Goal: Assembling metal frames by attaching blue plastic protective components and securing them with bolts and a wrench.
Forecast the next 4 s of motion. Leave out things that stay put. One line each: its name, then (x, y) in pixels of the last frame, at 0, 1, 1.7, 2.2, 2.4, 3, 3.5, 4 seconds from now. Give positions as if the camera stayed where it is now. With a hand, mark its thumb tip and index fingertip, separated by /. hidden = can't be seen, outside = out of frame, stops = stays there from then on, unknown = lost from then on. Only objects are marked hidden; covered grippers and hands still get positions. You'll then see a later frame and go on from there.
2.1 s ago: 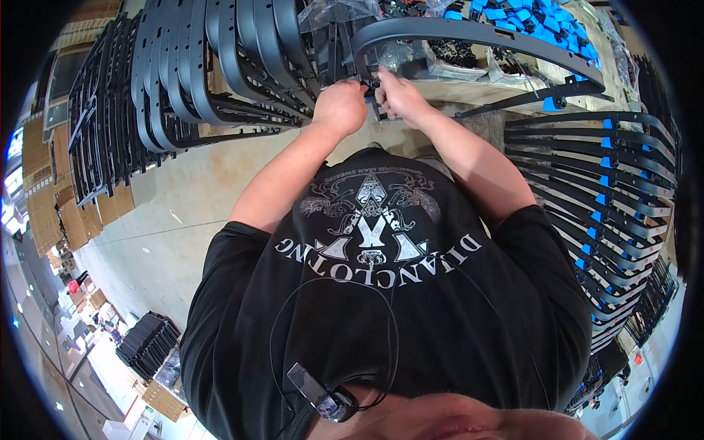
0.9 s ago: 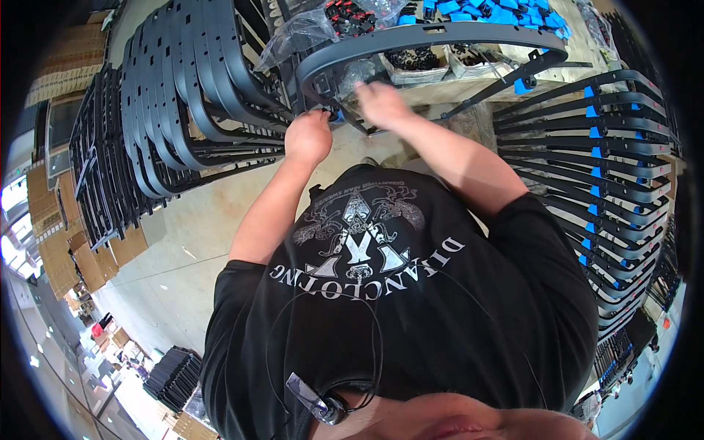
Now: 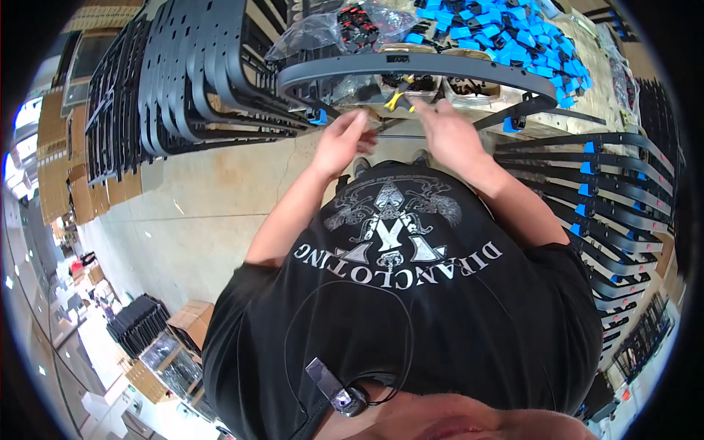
yellow and black T-handle hex key: (396, 99) (296, 114) stops
silver ratchet wrench: hidden (388, 137) (387, 153) (341, 119) (328, 139) (332, 143) (324, 152) (338, 130)
left hand: (362, 116)/(369, 120) (299, 107)/(296, 107) (295, 114)/(293, 107) (307, 107)/(308, 108) (305, 109)/(303, 112) stops
right hand: (429, 122)/(419, 101) (376, 142)/(382, 143) (378, 160)/(386, 162) (335, 127)/(347, 121) (317, 127)/(319, 137) (320, 125)/(321, 135) (314, 134)/(316, 142) (335, 126)/(343, 122)

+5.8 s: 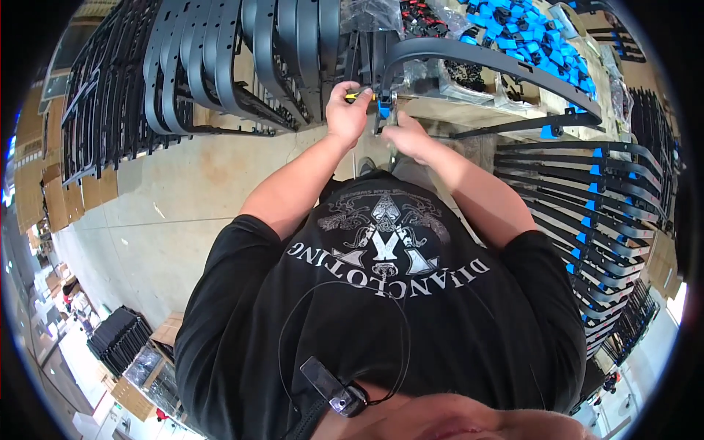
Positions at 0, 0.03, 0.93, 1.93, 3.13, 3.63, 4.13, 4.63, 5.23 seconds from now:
yellow and black T-handle hex key: (353, 98) (354, 98) (352, 98) (545, 143) (551, 131) (557, 142) (558, 140) stops
silver ratchet wrench: (394, 130) (394, 132) (417, 121) (526, 123) (545, 151) (526, 142) (543, 161) (540, 159) (545, 134)
left hand: (371, 94)/(362, 90) (370, 94)/(360, 88) (374, 102)/(367, 100) (534, 137)/(522, 132) (556, 143)/(549, 139) (528, 146)/(522, 139) (552, 152)/(545, 155) (547, 158)/(540, 158) (554, 146)/(553, 151)
right hand: (387, 131)/(391, 123) (385, 133)/(387, 125) (406, 127)/(407, 126) (545, 143)/(536, 130) (558, 126)/(547, 125) (561, 126)/(554, 140) (563, 128)/(554, 136) stops

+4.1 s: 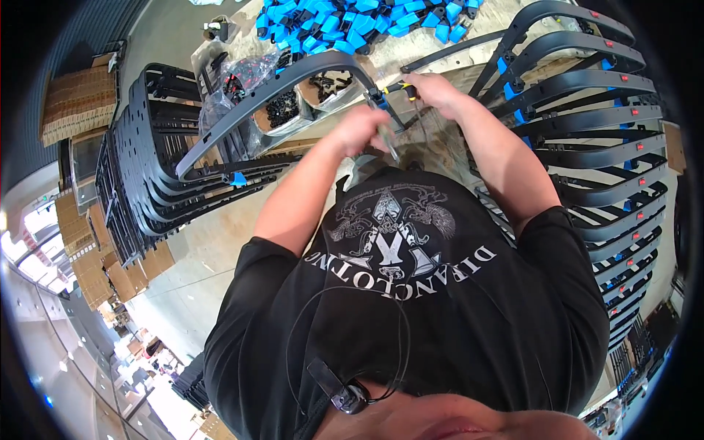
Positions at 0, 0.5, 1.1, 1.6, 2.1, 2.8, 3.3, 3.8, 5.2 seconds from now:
dark grey U-shaped metal frame: (260, 93) (260, 93) (260, 93) (260, 93) (260, 93) (260, 93) (260, 93) (249, 115) (257, 117)
yellow and black T-handle hex key: (410, 91) (405, 90) (407, 84) (406, 83) (411, 85) (399, 85) (377, 126) (331, 95) (323, 78)
silver ratchet wrench: (385, 134) (382, 135) (357, 111) (384, 130) (387, 129) (310, 130) (285, 112) hidden hidden
left hand: (388, 118)/(390, 124) (387, 129)/(386, 132) (382, 111)/(387, 117) (388, 121)/(382, 126) (391, 122)/(383, 122) (324, 131)/(326, 133) (290, 116)/(285, 105) (323, 145)/(322, 138) (244, 173)/(248, 177)
right hand: (403, 75)/(405, 91) (401, 76)/(404, 94) (389, 84)/(400, 93) (388, 84)/(408, 91) (400, 113)/(407, 113) (392, 92)/(396, 76) (374, 136)/(379, 120) (338, 70)/(348, 62) (385, 96)/(383, 100)

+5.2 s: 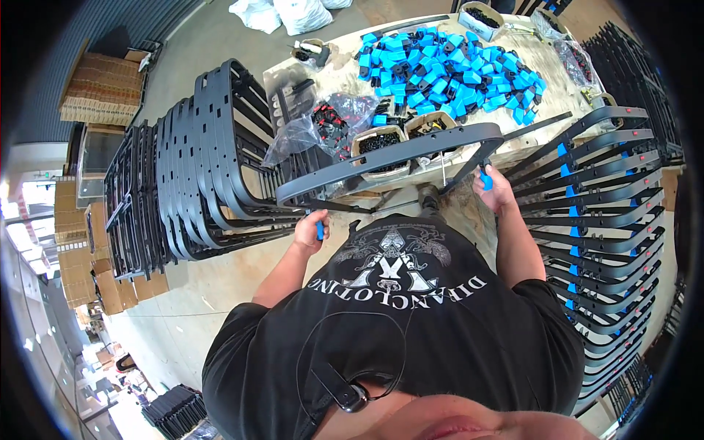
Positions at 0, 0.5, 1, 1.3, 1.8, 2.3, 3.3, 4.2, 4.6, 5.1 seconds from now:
dark grey U-shaped metal frame: (387, 156) (389, 163) (393, 175) (391, 177) (388, 167) (369, 161) stops
red and black plastic latch: hidden hidden hidden hidden hidden hidden (329, 134) (345, 162) (358, 160) (362, 159)
left hand: (324, 211)/(325, 216) (330, 221)/(322, 222) (332, 213)/(327, 209) (329, 213)/(322, 212) (329, 208)/(322, 207) (332, 237)/(317, 226) (328, 141)/(328, 133) (353, 176)/(352, 160) (356, 168)/(355, 155) (357, 179)/(356, 151)
right hand: (486, 166)/(479, 169) (479, 174)/(488, 182) (478, 182)/(487, 179) (470, 178)/(477, 173) (476, 176)/(487, 164) (355, 75)/(359, 67) (363, 107)/(367, 99) (373, 100)/(379, 97) stops

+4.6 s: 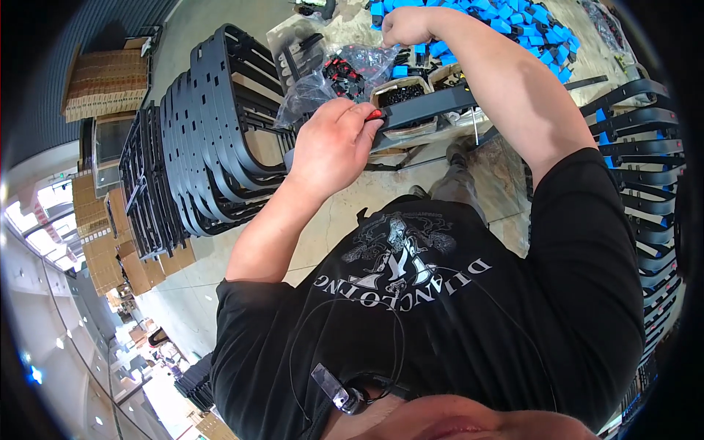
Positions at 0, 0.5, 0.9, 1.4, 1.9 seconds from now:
dark grey U-shaped metal frame: (396, 113) (396, 113) (397, 137) (444, 222) (513, 359)
red and black plastic latch: (375, 114) (380, 113) (398, 131) (438, 210) (509, 349)
left hand: (373, 124)/(371, 109) (376, 137)/(372, 104) (334, 160)/(320, 153) (359, 182)/(338, 191) (456, 323)/(449, 326)
right hand: (388, 48)/(394, 44) (387, 45)/(394, 42) (393, 64)/(403, 60) (486, 196)/(496, 165) (561, 361)/(551, 362)

